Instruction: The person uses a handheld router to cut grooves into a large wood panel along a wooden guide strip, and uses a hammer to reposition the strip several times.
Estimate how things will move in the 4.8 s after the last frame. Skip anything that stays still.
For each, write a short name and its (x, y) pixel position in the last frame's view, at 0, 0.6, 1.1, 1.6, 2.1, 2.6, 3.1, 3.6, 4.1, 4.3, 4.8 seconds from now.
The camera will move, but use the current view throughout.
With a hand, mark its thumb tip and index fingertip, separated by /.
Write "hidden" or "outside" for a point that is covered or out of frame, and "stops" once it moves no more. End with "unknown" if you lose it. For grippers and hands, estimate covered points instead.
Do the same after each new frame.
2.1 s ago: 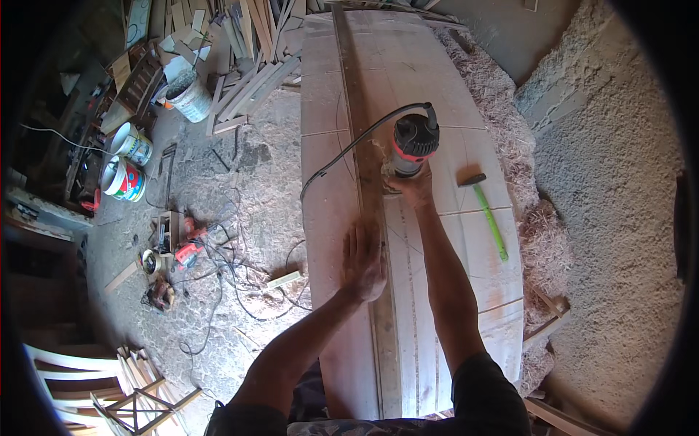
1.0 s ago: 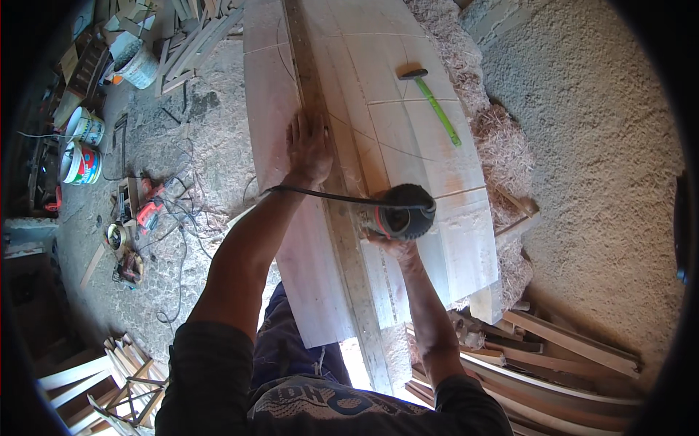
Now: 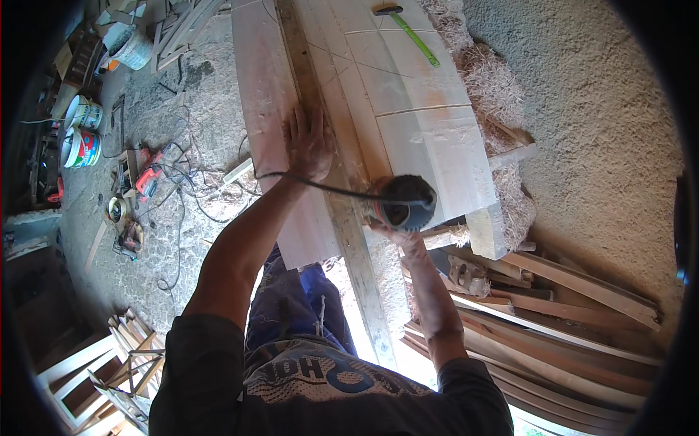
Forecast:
red, black and silver handheld router: (400, 204) (413, 247) (442, 163) (429, 120) (430, 124) (434, 118) stops
long wooden guide strip: (310, 109) (309, 105) (308, 107) (308, 107) (304, 86) (306, 110) (309, 117) (303, 115) (279, 118) (278, 119) (281, 112)
left hand: (328, 130)/(316, 105) (340, 149)/(337, 125) (432, 146)/(421, 117) (298, 48)/(294, 40) (318, 71)/(292, 43) (312, 63)/(290, 37) (313, 61)/(293, 35) (310, 58)/(288, 35) (293, 54)/(267, 34) (292, 58)/(269, 34) (284, 51)/(276, 46)
right hand: (364, 224)/(372, 193) (384, 272)/(401, 231) (430, 206)/(449, 178) (436, 157)/(444, 138) (443, 160)/(443, 139) (386, 222)/(406, 215) (339, 261)/(363, 241) (335, 263)/(355, 260) (310, 266)/(329, 263) (315, 266)/(328, 267) (323, 268)/(330, 273)

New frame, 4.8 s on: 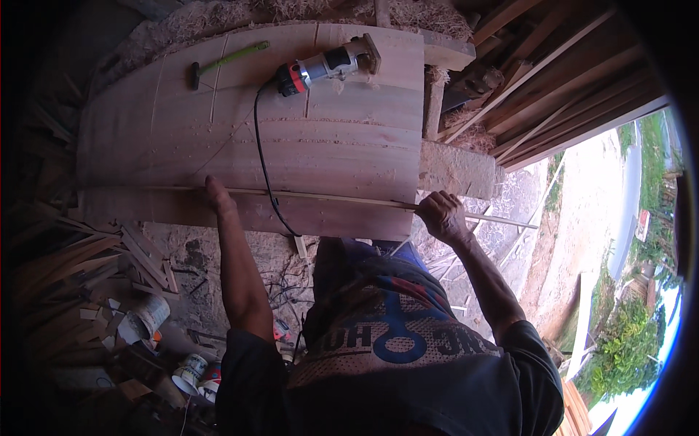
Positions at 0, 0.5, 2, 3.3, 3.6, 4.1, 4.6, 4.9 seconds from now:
long wooden guide strip: (265, 193) (260, 189) (227, 188) (261, 197) (271, 200) stops
hammer with green handle: (228, 58) (228, 58) (171, 168) (278, 131) (417, 183) (435, 188) (429, 190) (429, 188)
left hand: (208, 178)/(199, 183) (230, 173)/(228, 171) (206, 172)/(190, 183) (218, 179)/(207, 179) (249, 187)/(244, 185) (241, 186)/(237, 185) stops
right hand: (418, 213)/(424, 209) (271, 131)/(264, 119) (186, 170)/(179, 164) (299, 148)/(294, 137) (430, 193)/(417, 176) (450, 193)/(430, 181) (441, 195)/(421, 186) (444, 194)/(426, 184)

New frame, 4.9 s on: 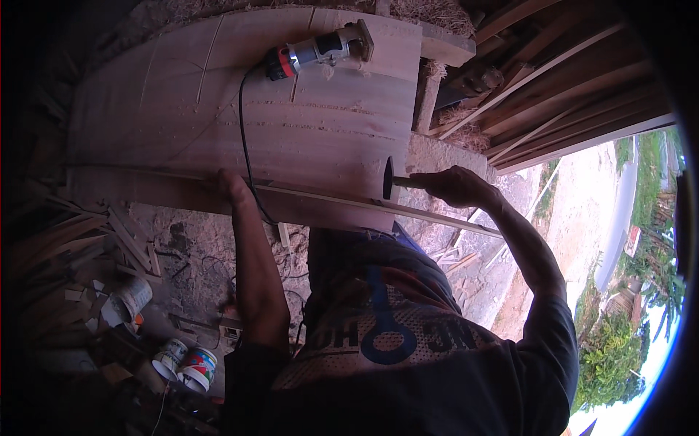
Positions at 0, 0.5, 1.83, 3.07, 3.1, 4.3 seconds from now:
long wooden guide strip: (256, 187) (261, 174) (262, 174) (219, 173) (214, 174) (209, 175)
hammer with green handle: (415, 182) (385, 123) (397, 130) stops
left hand: (223, 168)/(225, 168) (222, 153)/(225, 156) (201, 153)/(166, 168) (200, 153)/(165, 172) stops
right hand: (431, 189)/(413, 177) (399, 135)/(398, 123) (399, 209)/(401, 187) (398, 209)/(400, 191) (399, 209)/(401, 192) (404, 209)/(408, 185)

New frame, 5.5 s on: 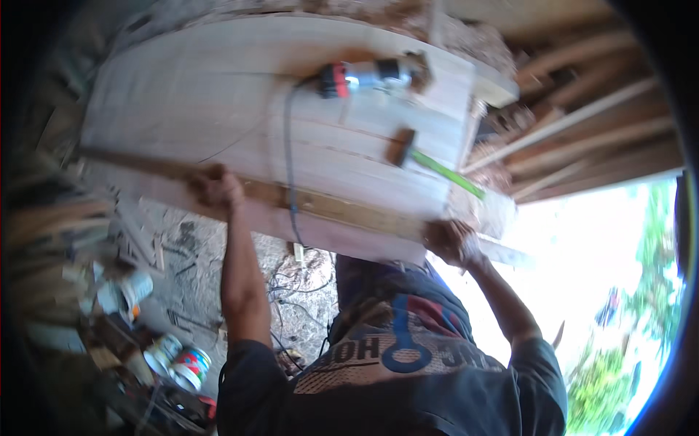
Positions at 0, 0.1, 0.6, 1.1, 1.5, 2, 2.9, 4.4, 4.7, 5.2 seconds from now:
long wooden guide strip: (273, 196) (284, 195) (285, 195) (285, 193) (284, 194) (287, 195) (294, 193) (249, 186) (242, 179) (237, 175)
hammer with green handle: (439, 169) (439, 169) (439, 169) (439, 169) (439, 169) (439, 169) (450, 265) (432, 203) (404, 189) (328, 150)
left hand: (223, 163)/(189, 173) (223, 159)/(188, 169) (222, 158)/(189, 167) (229, 154)/(197, 153) (364, 180)/(362, 158) (364, 175)/(361, 148) (365, 173)/(365, 147) (238, 161)/(208, 158) (217, 156)/(188, 170) unknown
right hand: (429, 247)/(436, 225) (431, 248)/(439, 225) (429, 248)/(436, 228) (429, 247)/(436, 228) (427, 246)/(434, 227) (436, 235)/(443, 214) (444, 269)/(447, 246) (432, 201)/(430, 192) (405, 190)/(402, 184) (336, 156)/(332, 142)

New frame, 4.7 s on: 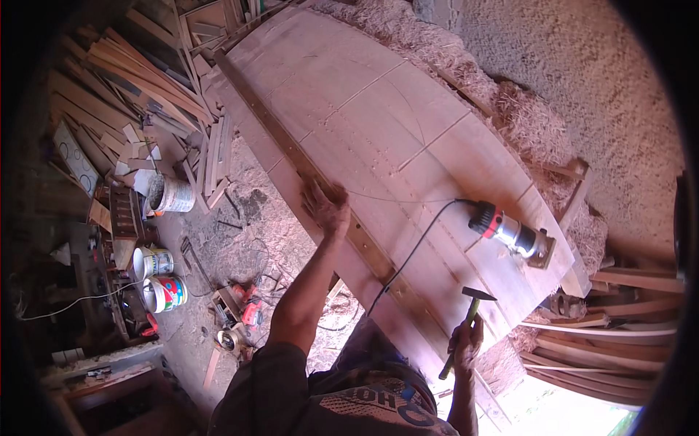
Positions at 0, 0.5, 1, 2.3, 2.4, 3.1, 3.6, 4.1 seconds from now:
red, black and silver handheld router: (509, 232) (509, 232) (509, 232) (509, 232) (509, 232) (505, 231) (504, 238) (490, 332)
long wooden guide strip: (343, 216) (341, 209) (339, 202) (348, 210) (350, 211) (377, 247) stops
hammer with green handle: (467, 322) (444, 268) (367, 189) (399, 130) (439, 129) (472, 152) stops
right hand: (466, 322)/(466, 314) (443, 272)/(446, 257) (378, 205)/(375, 179) (409, 140)/(401, 122) (447, 139)/(439, 123) (516, 258)/(508, 214) (515, 265)/(514, 249) (486, 325)/(495, 290)

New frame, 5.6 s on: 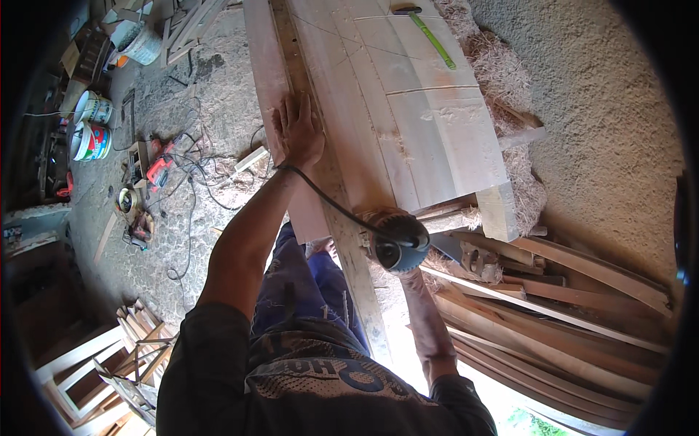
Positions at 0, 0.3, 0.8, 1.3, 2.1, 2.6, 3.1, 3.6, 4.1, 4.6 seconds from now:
red, black and silver handheld router: (395, 238) (395, 239) (391, 227) (387, 203) (375, 151) (361, 115) (349, 82) (341, 62) (335, 43) (328, 23)
long wooden guide strip: (305, 120) (304, 120) (303, 121) (305, 121) (311, 116) (311, 114) (308, 101) (303, 91) (300, 74) (299, 72)
right hand: (401, 234)/(386, 215) (382, 237)/(388, 208) (375, 235)/(388, 200) (381, 215)/(378, 187) (347, 179)/(359, 148) (335, 151)/(346, 121) (329, 123)/(340, 96) (323, 105)/(336, 78) (316, 88)/(332, 62) (310, 68)/(328, 41)

